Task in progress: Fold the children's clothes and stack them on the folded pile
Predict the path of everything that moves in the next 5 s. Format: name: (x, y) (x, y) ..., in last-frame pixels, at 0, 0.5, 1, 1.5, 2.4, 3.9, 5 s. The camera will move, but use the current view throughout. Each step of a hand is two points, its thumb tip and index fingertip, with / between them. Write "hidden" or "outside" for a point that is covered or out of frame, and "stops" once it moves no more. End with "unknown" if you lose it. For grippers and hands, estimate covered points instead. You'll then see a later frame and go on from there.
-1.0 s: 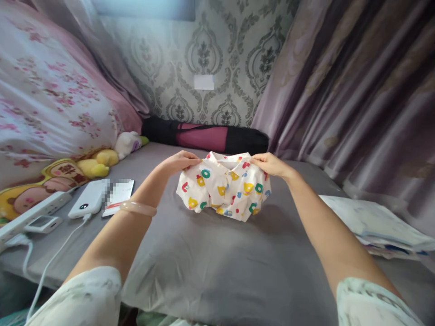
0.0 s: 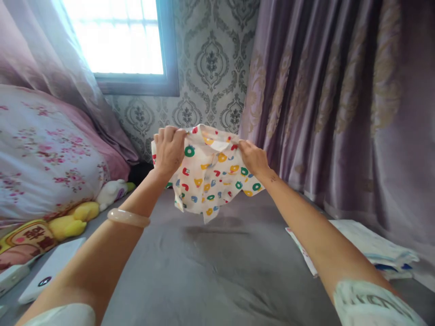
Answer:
white children's shirt with colorful letters: (209, 173) (204, 186) (213, 179) (215, 182) (206, 254) (216, 279) (212, 251)
left hand: (184, 139)/(187, 137) (185, 145)/(188, 147) (183, 141)/(185, 144) (182, 141)/(184, 144) (170, 151)/(167, 152) (194, 213)/(196, 215) (201, 214)/(200, 202)
right hand: (240, 146)/(237, 144) (237, 149)/(233, 147) (240, 143)/(238, 146) (241, 139)/(240, 141) (235, 156)/(238, 161) unknown

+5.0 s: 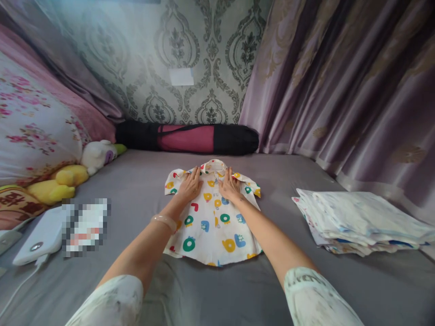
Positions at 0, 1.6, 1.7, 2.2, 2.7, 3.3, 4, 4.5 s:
right hand: (220, 181)/(225, 169) (244, 164)/(242, 168) (246, 168)/(245, 173) (250, 172)/(255, 169) unknown

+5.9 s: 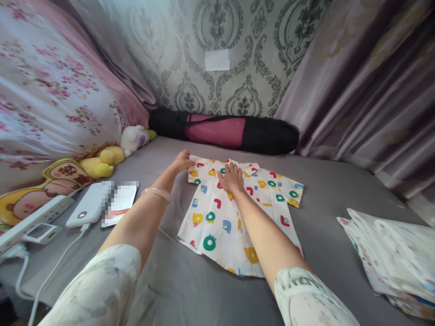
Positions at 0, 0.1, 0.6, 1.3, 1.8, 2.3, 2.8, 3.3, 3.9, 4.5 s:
left hand: (196, 165)/(193, 158) (193, 165)/(193, 159) (194, 181)/(189, 178) (193, 221)/(185, 222) (187, 228)/(179, 227) (229, 221)/(233, 214) (241, 222)/(241, 205) (241, 222)/(240, 204) (245, 224)/(241, 204) (242, 218)/(237, 202)

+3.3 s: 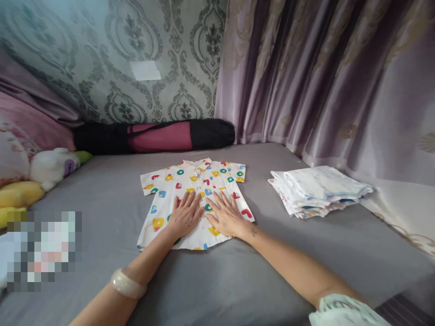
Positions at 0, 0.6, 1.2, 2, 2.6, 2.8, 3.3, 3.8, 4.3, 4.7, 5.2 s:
left hand: (202, 208)/(200, 195) (204, 208)/(200, 194) (201, 204)/(197, 194) (186, 201)/(175, 192) (186, 200)/(178, 192) (185, 202)/(177, 191) (215, 229)/(209, 202) (219, 207)/(210, 203) (245, 178)/(243, 178) (245, 172)/(243, 172) (242, 170)/(242, 169)
right hand: (207, 216)/(207, 199) (204, 174)/(205, 173) (199, 166)/(206, 160) (180, 167)/(183, 162) (218, 196)/(218, 185) (220, 204)/(220, 191) (220, 217)/(218, 200) (226, 211)/(222, 199) (239, 196)/(244, 200) (242, 200)/(244, 202) (243, 202)/(244, 205)

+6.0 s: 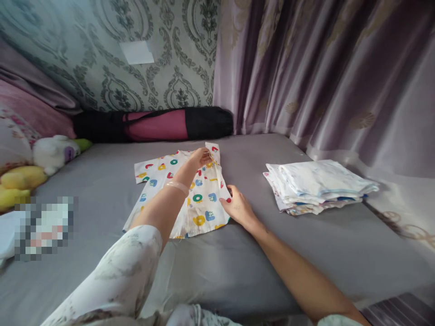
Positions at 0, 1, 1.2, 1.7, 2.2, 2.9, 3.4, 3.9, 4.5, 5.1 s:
left hand: (211, 150)/(209, 151) (195, 163)/(197, 157) (195, 164)/(196, 157) (193, 200)/(196, 182) (189, 221)/(188, 200) (182, 213)/(181, 198) (184, 226)/(179, 199) (183, 228)/(180, 200) (177, 213)/(175, 199) (161, 205)/(168, 195)
right hand: (222, 199)/(226, 188) (213, 202)/(208, 191) (210, 209)/(208, 194) (210, 193)/(207, 194) (197, 159)/(203, 152) (193, 159)/(196, 153) (183, 165)/(185, 159) (196, 157)/(200, 151) (195, 174)/(199, 166) (199, 192)/(203, 178)

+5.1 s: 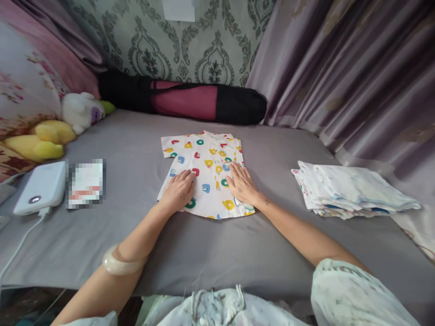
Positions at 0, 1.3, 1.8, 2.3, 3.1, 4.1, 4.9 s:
white children's shirt with colorful letters: (207, 175) (207, 179) (208, 179) (210, 177) (217, 177) stops
left hand: (191, 184)/(197, 175) (173, 176)/(172, 169) (170, 174)/(169, 178) (173, 178)/(169, 182) (193, 172)/(193, 178) (204, 194)/(204, 177) (206, 196)/(206, 179)
right hand: (227, 178)/(230, 164) (205, 142)/(207, 136) (176, 141)/(177, 143) (165, 151)/(165, 145) (213, 141)/(215, 128) (197, 144)/(199, 138) (193, 141)/(195, 136)

